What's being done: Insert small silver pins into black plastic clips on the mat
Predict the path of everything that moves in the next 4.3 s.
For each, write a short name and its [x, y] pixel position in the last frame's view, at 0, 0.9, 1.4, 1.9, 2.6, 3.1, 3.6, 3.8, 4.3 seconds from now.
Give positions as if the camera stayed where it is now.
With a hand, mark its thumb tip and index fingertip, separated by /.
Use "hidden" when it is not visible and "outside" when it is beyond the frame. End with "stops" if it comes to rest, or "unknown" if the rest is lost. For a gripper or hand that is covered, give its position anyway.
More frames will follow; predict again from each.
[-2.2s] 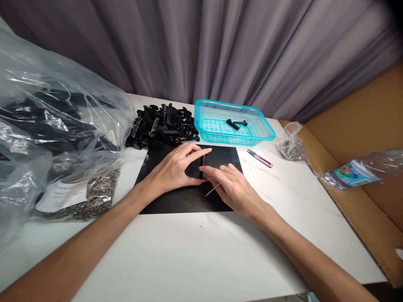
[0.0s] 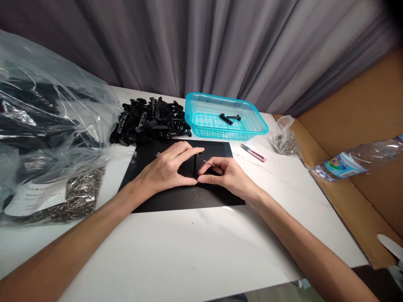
black plastic clip: [196, 165] [191, 160] [189, 159] [187, 159] [189, 160] [190, 159] [231, 112] [239, 118] [239, 118]
thin metal pin tool: [211, 165] [207, 168] [200, 169] [198, 168] [203, 167] hidden hidden hidden hidden
left hand: [196, 173]/[206, 151] [199, 173]/[199, 146] [194, 171]/[196, 147] [192, 169]/[193, 146] [196, 171]/[195, 147] [197, 171]/[195, 147] [175, 146]/[177, 138] [165, 141]/[169, 127] [163, 140]/[166, 137]
right hand: [196, 179]/[200, 175] [212, 157]/[205, 164] [205, 164]/[200, 169] [203, 165]/[197, 168] [214, 155]/[205, 166] [190, 173]/[189, 161] [235, 114]/[231, 115] [225, 131]/[222, 134] [221, 167]/[212, 163]

